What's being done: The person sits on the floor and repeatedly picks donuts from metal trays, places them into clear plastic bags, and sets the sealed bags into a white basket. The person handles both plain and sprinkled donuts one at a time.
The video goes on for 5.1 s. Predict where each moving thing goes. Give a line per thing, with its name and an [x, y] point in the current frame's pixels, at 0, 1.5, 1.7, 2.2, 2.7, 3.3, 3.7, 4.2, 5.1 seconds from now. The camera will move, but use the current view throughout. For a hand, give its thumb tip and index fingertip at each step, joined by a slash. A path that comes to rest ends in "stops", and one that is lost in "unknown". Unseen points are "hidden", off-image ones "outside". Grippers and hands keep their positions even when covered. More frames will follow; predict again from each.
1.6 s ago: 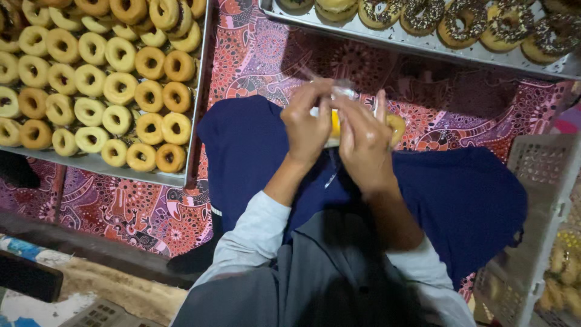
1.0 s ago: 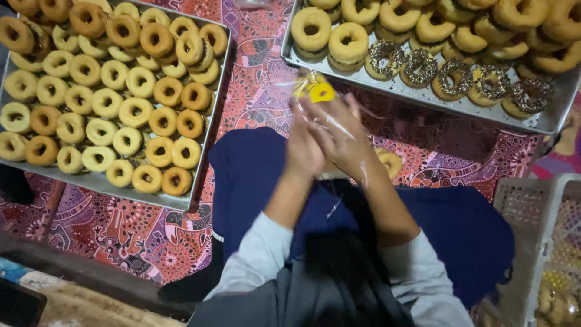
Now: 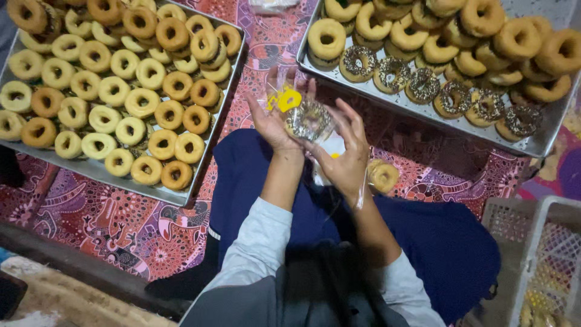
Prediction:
chocolate sprinkle donut: [309, 120] [280, 209] [268, 207] [266, 210] [285, 198] [324, 176] [398, 185] [404, 176] hidden
clear bag with yellow logo: [297, 109] [280, 206] [266, 196] [268, 197] [286, 188] [321, 175] [399, 185] [404, 174] hidden
pair of bagged donuts: [381, 176] [381, 176] [381, 176] [381, 176] [381, 176] [381, 176] [399, 193] [394, 181] hidden
left hand: [247, 96]/[276, 71] [272, 196]/[273, 188] [252, 194]/[251, 182] [243, 185]/[251, 179] [266, 186]/[270, 183] [313, 192]/[308, 192] [404, 179]/[396, 168] [397, 167]/[394, 164] [346, 154]/[353, 148]
right hand: [308, 140]/[325, 108] [283, 179]/[278, 162] [306, 186]/[305, 171] [283, 196]/[277, 190] [298, 176]/[292, 177] [343, 178]/[344, 170] [416, 186]/[420, 182] [415, 178]/[420, 173] outside

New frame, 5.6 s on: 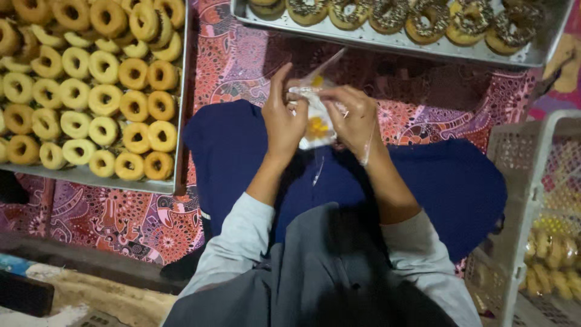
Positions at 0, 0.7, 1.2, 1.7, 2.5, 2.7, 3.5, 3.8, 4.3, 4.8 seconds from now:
chocolate sprinkle donut: hidden outside outside [232, 69] [230, 156] [225, 166] [219, 164] [233, 163] [229, 144] [234, 146]
clear bag with yellow logo: [314, 86] [294, 43] [197, 38] [219, 55] [232, 149] [228, 152] [222, 163] [231, 153] [229, 139] [234, 137]
left hand: [303, 96]/[289, 65] [296, 112]/[283, 76] [178, 36]/[185, 30] [181, 43]/[200, 19] [223, 148]/[226, 141] [214, 150]/[221, 143] [188, 145]/[172, 129] [181, 168]/[171, 146] [202, 152]/[206, 155] [206, 141]/[212, 142]
right hand: [326, 104]/[322, 94] [315, 76]/[319, 47] outside [251, 97]/[256, 55] [251, 144]/[247, 134] [231, 167]/[229, 163] [242, 156]/[236, 138] [237, 171]/[232, 146] [250, 131]/[250, 133] [251, 129]/[252, 136]

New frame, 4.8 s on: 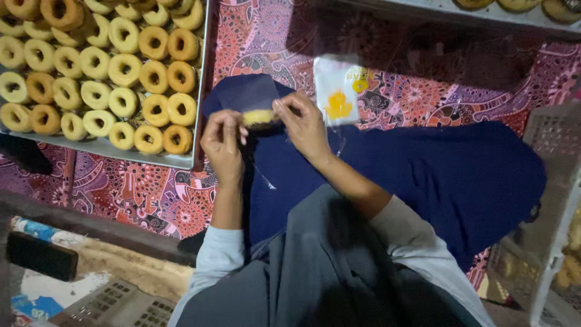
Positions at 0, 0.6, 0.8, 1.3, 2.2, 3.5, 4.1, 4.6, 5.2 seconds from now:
chocolate sprinkle donut: [260, 119] [359, 94] [404, 86] [407, 94] stops
clear bag with yellow logo: [260, 109] [357, 94] [403, 86] [407, 94] stops
chocolate sprinkle donut: outside outside outside outside outside outside outside [275, 48] [277, 95]
clear bag with yellow logo: hidden hidden [364, 80] [356, 90] [334, 63] [295, 13] [229, 19] [250, 31] [256, 88]
left hand: [230, 113]/[236, 115] [342, 95]/[336, 87] [353, 109]/[360, 100] [356, 88]/[349, 79] [329, 63]/[321, 36] [307, 70]/[296, 47] [196, 18]/[218, 5] [216, 22]/outside [287, 113]/[274, 96]
right hand: [277, 102]/[278, 110] [376, 79]/[372, 74] [426, 72]/[427, 69] [369, 76]/[365, 71] [353, 57]/[350, 50] [317, 63]/[311, 24] outside [288, 73]/[291, 28] [299, 106]/[288, 69]

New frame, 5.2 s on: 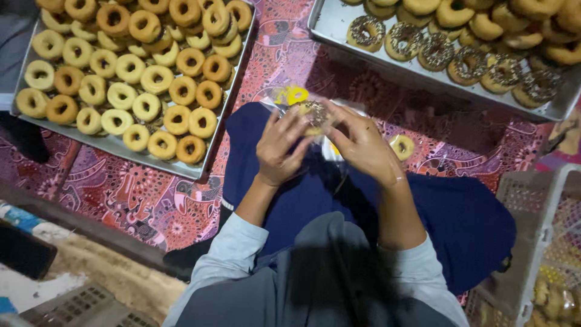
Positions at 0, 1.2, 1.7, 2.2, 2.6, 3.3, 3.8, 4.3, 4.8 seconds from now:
chocolate sprinkle donut: [310, 116] [289, 152] [278, 141] [403, 140] [408, 149] stops
clear bag with yellow logo: [298, 105] [290, 143] [278, 139] [400, 140] [407, 150] stops
chocolate sprinkle donut: [366, 34] [366, 34] [366, 34] [366, 34] [366, 34] [366, 34] [366, 34] [343, 93] [333, 85]
clear bag with yellow logo: hidden hidden hidden hidden [356, 131] [379, 86] [309, 78] [300, 71] [330, 83]
left hand: [312, 135]/[306, 117] [272, 151]/[255, 138] [260, 146]/[262, 154] [358, 127]/[356, 115] [353, 130]/[357, 124] [380, 126]/[381, 114] [273, 59]/[288, 61] [267, 54]/[288, 45] [334, 128]/[301, 88]
right hand: [324, 130]/[321, 98] [292, 157]/[293, 138] [305, 137]/[305, 140] [413, 135]/[417, 131] [392, 117]/[414, 111] [366, 115]/[379, 92] [378, 54]/[388, 14] [353, 106]/[360, 75] [332, 107]/[349, 77]

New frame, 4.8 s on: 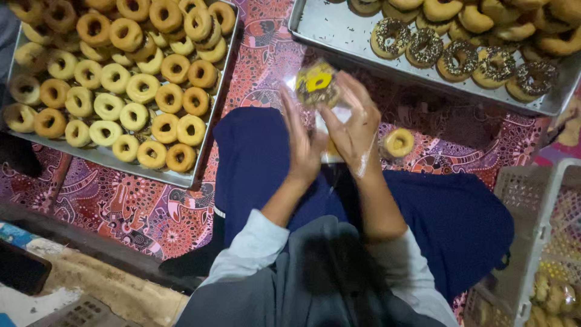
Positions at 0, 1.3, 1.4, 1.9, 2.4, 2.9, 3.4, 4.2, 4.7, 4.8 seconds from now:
chocolate sprinkle donut: [318, 86] [285, 159] [282, 173] [276, 161] [405, 140] [398, 151] outside hidden hidden hidden
clear bag with yellow logo: [315, 84] [285, 155] [281, 166] [274, 155] [403, 140] [398, 151] outside hidden hidden hidden
clear bag with yellow logo: hidden hidden hidden hidden hidden hidden hidden [407, 131] [395, 94] [377, 91]
left hand: [320, 133]/[284, 92] [280, 166]/[276, 159] [254, 152]/[244, 138] [256, 155]/[258, 164] [387, 132]/[380, 122] [392, 144]/[389, 134] [351, 119]/[347, 114] [413, 149]/[420, 122] [393, 129]/[398, 119] [360, 110]/[337, 77]
right hand: [319, 109]/[335, 77] [289, 174]/[289, 154] [286, 169]/[284, 155] [292, 148]/[295, 155] [408, 138]/[409, 137] [402, 141]/[401, 139] outside [412, 131]/[414, 123] [387, 124]/[397, 96] [373, 123]/[378, 98]

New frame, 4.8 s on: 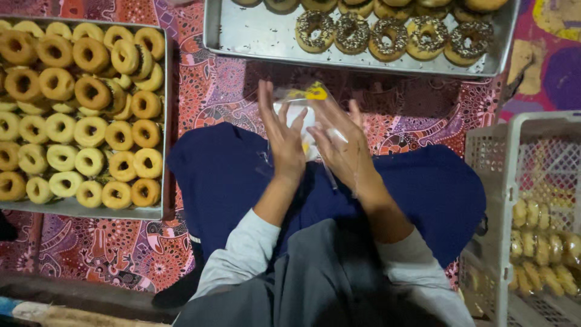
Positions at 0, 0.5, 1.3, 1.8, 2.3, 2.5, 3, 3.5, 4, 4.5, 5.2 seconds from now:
chocolate sprinkle donut: [315, 31] [315, 31] [315, 31] [315, 31] [328, 37] [294, 115] [263, 120] [259, 130] [262, 129] [257, 159] [239, 213]
clear bag with yellow logo: [310, 104] [269, 88] [273, 84] [267, 113] [253, 100] [247, 103] [240, 109] [241, 119] [253, 115] [245, 155] [237, 211]
left hand: [300, 125]/[268, 99] [272, 86]/[256, 76] [309, 110]/[297, 88] [253, 85]/[244, 78] [239, 87]/[241, 78] [236, 82]/[235, 73] [221, 107]/[258, 82] [209, 122]/[235, 93] [278, 151]/[261, 144] [266, 176]/[260, 167] [229, 193]/[229, 185]
right hand: [315, 136]/[312, 111] [278, 115]/[272, 96] [287, 111]/[284, 86] [276, 136]/[273, 108] [308, 60]/[332, 16] [298, 142]/[297, 97] [264, 144]/[266, 109] [259, 156]/[260, 122] [272, 147]/[268, 119] [274, 171]/[265, 141] [229, 199]/[215, 186]

